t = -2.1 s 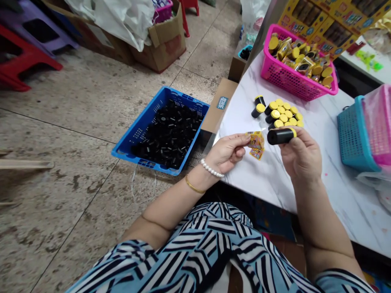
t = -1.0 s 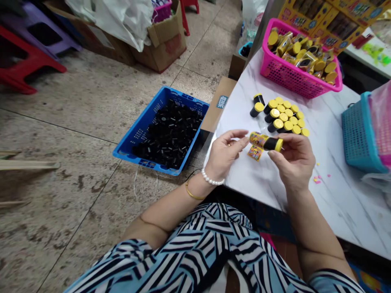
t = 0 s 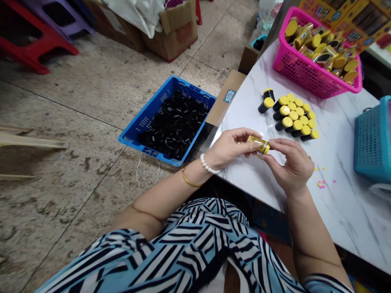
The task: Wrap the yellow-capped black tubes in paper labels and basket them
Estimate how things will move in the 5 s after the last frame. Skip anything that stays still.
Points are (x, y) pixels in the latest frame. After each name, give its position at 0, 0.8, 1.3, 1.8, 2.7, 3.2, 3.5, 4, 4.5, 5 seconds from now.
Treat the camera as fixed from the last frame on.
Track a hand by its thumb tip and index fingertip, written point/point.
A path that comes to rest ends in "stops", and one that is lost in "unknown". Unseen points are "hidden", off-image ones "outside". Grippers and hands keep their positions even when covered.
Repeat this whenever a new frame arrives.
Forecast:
yellow-capped black tube: (259, 145) (260, 154) (294, 116) hidden hidden hidden hidden hidden hidden hidden
yellow printed label sleeve: (257, 144) (257, 154) (292, 116) hidden hidden hidden hidden hidden hidden hidden
yellow printed label sleeve: (260, 149) (260, 149) (260, 149) (260, 149) (282, 154) (275, 156) (274, 155) (276, 154) (280, 146) (276, 145)
yellow-capped black tube: (312, 135) (312, 135) (312, 135) (312, 135) (312, 135) (312, 135) (312, 135) (315, 135) (300, 144) (289, 149)
left hand: (265, 145)/(265, 138) (267, 139)/(259, 148) (264, 138)/(259, 140) (260, 137)/(255, 140) (276, 152)/(269, 145) (273, 150)/(271, 146) (277, 160)/(275, 155) (280, 152)/(271, 152) (277, 145)/(277, 143) (277, 143)/(272, 143)
right hand: (260, 158)/(270, 144) (265, 153)/(266, 145) (292, 116)/(298, 104) unknown

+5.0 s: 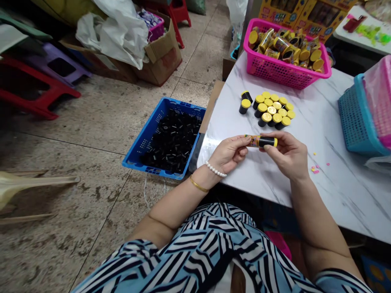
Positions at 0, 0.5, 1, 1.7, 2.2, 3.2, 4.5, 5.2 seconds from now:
yellow printed label sleeve: (253, 141) (257, 144) (252, 142) (249, 143) (253, 153) (248, 159) (251, 151) hidden
yellow-capped black tube: (267, 142) (266, 146) (258, 145) (254, 144) (257, 153) (253, 161) (254, 151) hidden
left hand: (254, 138)/(251, 140) (255, 141)/(254, 143) (263, 146)/(260, 140) (258, 150)/(254, 142) (258, 143)/(255, 150) (256, 140)/(254, 156) (253, 142)/(252, 150) (256, 146)/(252, 142)
right hand: (264, 146)/(266, 135) (264, 153)/(268, 140) (260, 157)/(265, 141) (256, 153)/(260, 147) (260, 156)/(262, 149) (261, 163)/(259, 156) (258, 152)/(258, 146) (318, 49)/(323, 47)

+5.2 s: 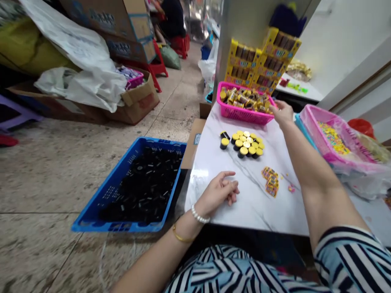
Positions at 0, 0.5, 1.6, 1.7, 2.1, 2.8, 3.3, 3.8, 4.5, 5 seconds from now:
yellow-capped black tube: (258, 153) (259, 155) (255, 173) stops
yellow printed label sleeve: hidden hidden (244, 197) (240, 197) (266, 130) (254, 151) (256, 144) (254, 147) (252, 147) (248, 149)
left hand: (241, 182)/(236, 176) (244, 186)/(241, 184) (245, 200)/(241, 201) (238, 198)/(235, 200) (250, 131)/(247, 136) (259, 145)/(250, 152) (253, 143)/(249, 145) (253, 147)/(252, 146) (254, 146)/(249, 147) (249, 145)/(245, 145)
right hand: (267, 105)/(270, 103) (258, 159)/(259, 153) (245, 205)/(242, 199) (241, 203)/(242, 192) (270, 140)/(263, 148) (258, 149)/(254, 153) (259, 146)/(261, 145) (253, 148)/(253, 151) (250, 150)/(251, 155) (250, 152)/(251, 157)

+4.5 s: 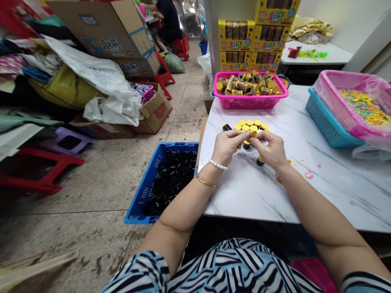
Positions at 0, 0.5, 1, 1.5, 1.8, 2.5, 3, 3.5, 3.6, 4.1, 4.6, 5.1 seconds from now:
yellow-capped black tube: (260, 161) (260, 161) (262, 160) (264, 130) (261, 132) (259, 132) (249, 137) (247, 137) (247, 136) (248, 135) (248, 138) (250, 140)
yellow printed label sleeve: (252, 134) (250, 137) (248, 137) (250, 134) (249, 133) (250, 131) (245, 136) (244, 135) (244, 134) (246, 135) (247, 138) (249, 140)
left hand: (253, 132)/(249, 135) (249, 133)/(246, 134) (250, 131)/(246, 137) (248, 132)/(248, 132) (248, 131)/(248, 131) (247, 127)/(244, 124) (256, 138)/(254, 136) (254, 138)/(253, 131) (254, 137)/(252, 132) (249, 132)/(246, 132) (250, 133)/(249, 126) (251, 129)/(249, 138)
right hand: (251, 138)/(254, 143) (252, 140)/(254, 144) (259, 165)/(256, 155) (266, 134)/(266, 122) (261, 137)/(263, 126) (258, 139)/(260, 127) (256, 143)/(253, 135) (252, 142)/(252, 132) (251, 142)/(252, 131) (251, 142)/(254, 131) (250, 140)/(254, 137) (252, 141)/(253, 136)

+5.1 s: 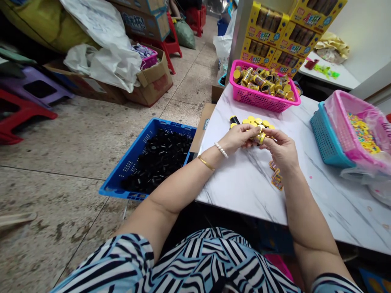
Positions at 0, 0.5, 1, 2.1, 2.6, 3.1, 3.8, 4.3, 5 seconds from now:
yellow-capped black tube: (260, 138) (254, 136) (259, 134) (258, 135) (259, 138) (259, 139) (276, 133) hidden hidden
yellow printed label sleeve: (258, 138) (253, 136) (258, 133) (256, 135) (257, 138) (258, 138) (275, 133) hidden hidden
left hand: (266, 127)/(258, 136) (259, 118)/(252, 135) (267, 139)/(265, 129) (262, 132)/(257, 132) (264, 124)/(259, 136) (263, 126)/(258, 140) (266, 134)/(260, 148) (261, 137)/(255, 144) (268, 148)/(260, 154)
right hand: (261, 139)/(262, 134) (259, 139)/(263, 130) (265, 134)/(265, 135) (256, 141)/(263, 131) (262, 139)/(261, 133) (262, 140)/(264, 138) (273, 130)/(275, 128) (294, 105)/(295, 106) (279, 181)/(279, 180)

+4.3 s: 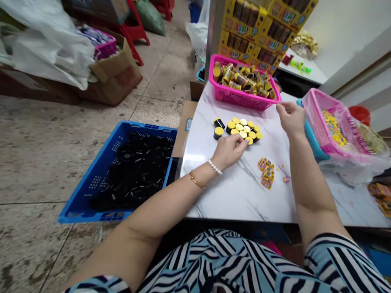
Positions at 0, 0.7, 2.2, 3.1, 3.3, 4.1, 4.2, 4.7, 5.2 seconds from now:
yellow printed label sleeve: hidden (266, 181) (254, 166) (257, 153) (254, 159) (235, 163) (231, 162) (211, 152) (213, 152)
yellow-capped black tube: (218, 133) (218, 133) (218, 133) (218, 133) (218, 133) (218, 133) (218, 133) (218, 134) (226, 147)
left hand: (248, 141)/(243, 149) (256, 152)/(248, 158) (250, 167)/(249, 167) (249, 153)/(243, 156) (250, 161)/(246, 164) (239, 162)/(235, 163) (232, 159)/(228, 162) (209, 150)/(210, 148) (213, 151)/(212, 150)
right hand: (277, 105)/(277, 105) (267, 181)/(267, 180) (259, 162)/(258, 163) (261, 150)/(260, 155) (257, 157)/(257, 160) (242, 159)/(239, 163) (240, 147)/(235, 149) (220, 139)/(217, 129) (226, 151)/(227, 142)

